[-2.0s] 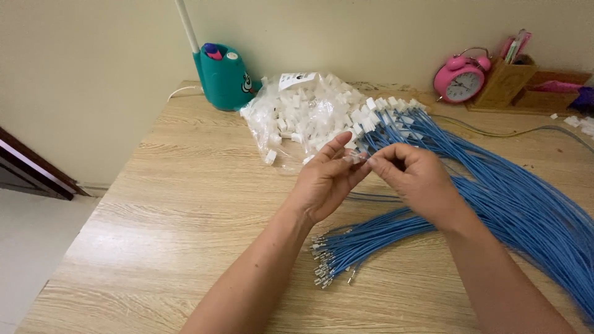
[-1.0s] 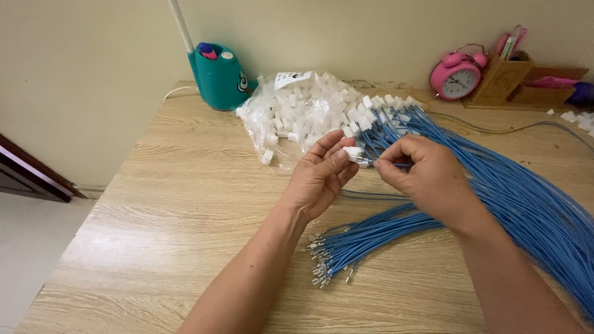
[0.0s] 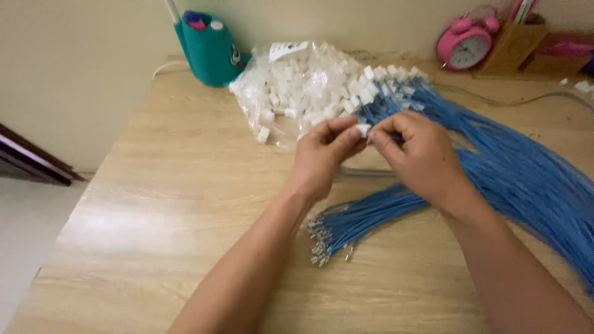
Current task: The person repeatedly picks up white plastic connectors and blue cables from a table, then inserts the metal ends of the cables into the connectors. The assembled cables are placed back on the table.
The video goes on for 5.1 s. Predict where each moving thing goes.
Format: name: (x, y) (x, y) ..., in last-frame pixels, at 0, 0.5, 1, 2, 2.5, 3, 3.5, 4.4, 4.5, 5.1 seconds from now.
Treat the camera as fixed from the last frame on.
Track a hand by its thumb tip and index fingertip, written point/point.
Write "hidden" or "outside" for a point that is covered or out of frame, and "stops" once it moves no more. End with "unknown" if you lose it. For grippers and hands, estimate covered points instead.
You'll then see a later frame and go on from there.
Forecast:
white plastic connector: (363, 130) (325, 134) (324, 150) (324, 150) (324, 150) (324, 150) (324, 150) (324, 150) (324, 150) hidden
blue cable with metal tip: (371, 135) (366, 151) (353, 158) (353, 158) (353, 158) hidden hidden hidden hidden hidden
blue cable with metal tip: hidden hidden hidden hidden (349, 185) hidden hidden (379, 140) stops
left hand: (358, 130)/(355, 119) (329, 133)/(328, 127) (318, 132)/(323, 124) (337, 209)/(339, 200) (338, 233)/(345, 231) (337, 160)/(341, 146) (289, 126)/(294, 121) (303, 144)/(298, 134) (299, 129)/(291, 121) (353, 138)/(360, 125)
right hand: (375, 129)/(376, 136) (340, 213)/(344, 207) (342, 215)/(352, 215) (372, 157)/(367, 162) (353, 179)/(350, 174) (380, 143)/(380, 144) (393, 130)/(391, 129) (388, 139)/(384, 141) (388, 140)/(384, 142) (391, 137)/(389, 145)

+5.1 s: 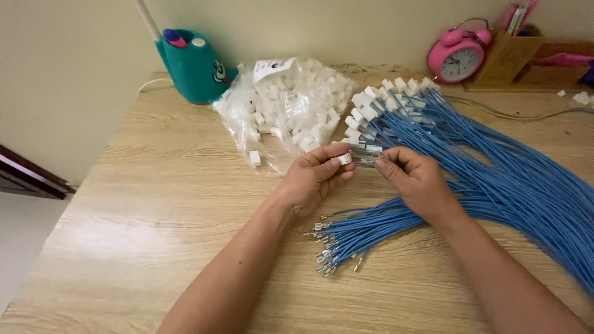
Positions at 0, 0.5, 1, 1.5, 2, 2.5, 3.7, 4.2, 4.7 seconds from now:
white plastic connector: (344, 160) (345, 164) (344, 163) (345, 166) (348, 167) (348, 167) (356, 171) (350, 165) (336, 172)
blue cable with metal tip: (371, 163) (366, 172) (370, 166) (368, 169) (368, 172) (367, 173) (369, 174) (372, 169) (358, 170)
left hand: (339, 162)/(347, 148) (340, 167)/(348, 150) (333, 157)/(348, 156) (336, 157)/(351, 157) (338, 157)/(352, 158) (341, 158)/(349, 160) (351, 169)/(355, 162) (342, 167)/(348, 154) (272, 137)/(277, 139)
right hand: (379, 161)/(377, 169) (372, 171)/(375, 173) (377, 167)/(376, 167) (373, 171)/(373, 167) (372, 173)/(372, 174) (371, 173)/(372, 174) (373, 171)/(368, 175) (391, 155)/(377, 153) (372, 172)/(373, 173)

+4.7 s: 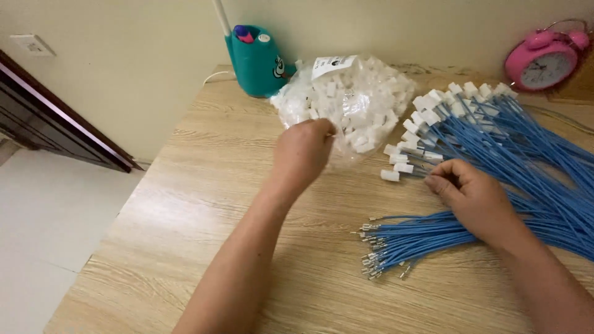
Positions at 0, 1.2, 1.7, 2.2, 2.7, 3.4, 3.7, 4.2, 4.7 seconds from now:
white plastic connector: hidden (401, 165) (401, 165) (405, 166) (407, 169) (412, 174) (409, 172) (416, 168) (391, 182)
blue cable with metal tip: hidden (434, 174) (430, 177) (426, 178) (431, 179) (431, 181) (429, 177) (433, 173) (417, 183)
left hand: (329, 134)/(333, 137) (398, 172)/(407, 154) (396, 166)/(400, 155) (399, 167)/(407, 154) (400, 169)/(409, 158) (408, 179)/(411, 168) (407, 175)/(408, 165) (416, 172)/(414, 162) (305, 125)/(322, 120)
right hand: (430, 180)/(431, 181) (445, 173)/(440, 174) (438, 179)/(435, 180) (434, 182)/(433, 181) (433, 178)/(430, 178) (432, 180)/(431, 182) (435, 178)/(434, 183) (438, 172)/(434, 174) (421, 216)/(418, 209)

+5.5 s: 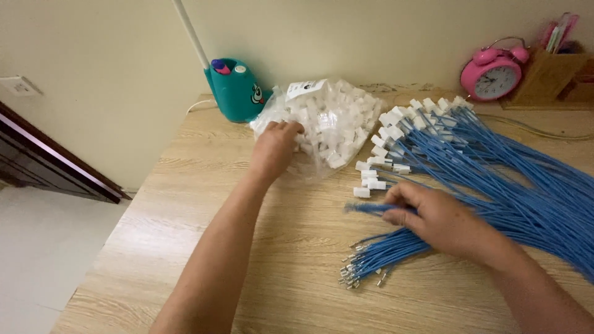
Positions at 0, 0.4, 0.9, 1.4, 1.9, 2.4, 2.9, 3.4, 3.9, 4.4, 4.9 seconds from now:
white plastic connector: hidden (280, 156) (319, 170) (368, 187) (344, 189) (350, 183) (361, 191) (366, 194) (366, 193) (371, 192) (358, 200)
small bunch of blue cables: (377, 209) (390, 185) (395, 185) (396, 185) (404, 185) (410, 182) (409, 190) (408, 194) (402, 194) (400, 194) (400, 177)
left hand: (293, 144)/(299, 130) (278, 146)/(285, 130) (354, 182)/(356, 179) (363, 192)/(363, 184) (345, 195)/(349, 164) (352, 189)/(358, 169) (365, 200)/(368, 176) (363, 195)/(366, 178) (367, 195)/(367, 180) (371, 194)/(370, 179) (361, 171)/(359, 149)
right hand: (385, 210)/(386, 208) (394, 192)/(389, 193) (390, 192)/(395, 196) (378, 189)/(388, 213) (390, 188)/(396, 203) (394, 180)/(399, 202) (382, 185)/(390, 204) (383, 194)/(395, 206) (390, 193)/(392, 206) (380, 188)/(387, 202) (381, 179)/(387, 187)

